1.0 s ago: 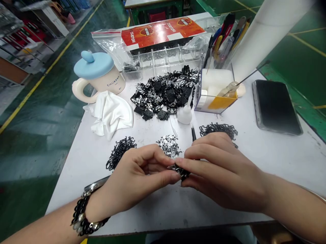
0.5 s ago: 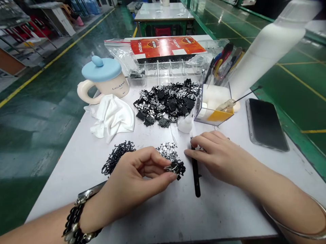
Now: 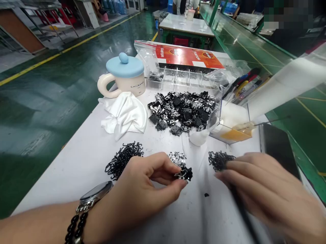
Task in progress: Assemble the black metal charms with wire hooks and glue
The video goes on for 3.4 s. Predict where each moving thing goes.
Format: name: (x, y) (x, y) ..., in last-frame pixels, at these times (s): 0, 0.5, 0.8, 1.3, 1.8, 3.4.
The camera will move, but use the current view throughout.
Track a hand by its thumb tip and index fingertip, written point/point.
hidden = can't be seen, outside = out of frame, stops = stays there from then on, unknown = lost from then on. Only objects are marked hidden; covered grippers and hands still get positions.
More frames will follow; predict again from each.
black metal charm: (185, 174) (188, 181) (189, 182) (189, 182) (190, 180) (186, 179)
black tweezers: (240, 207) (256, 215) (260, 212) (261, 214) (237, 227) (261, 203)
left hand: (184, 183)/(177, 180) (187, 191)/(182, 186) (194, 192)/(191, 177) (186, 193)/(185, 188) (184, 190)/(183, 189) (186, 184)/(155, 176)
right hand: (225, 181)/(214, 177) (217, 199)/(226, 204) (217, 196)/(228, 199) (216, 197)/(229, 201) (206, 200)/(217, 223) (227, 174)/(224, 179)

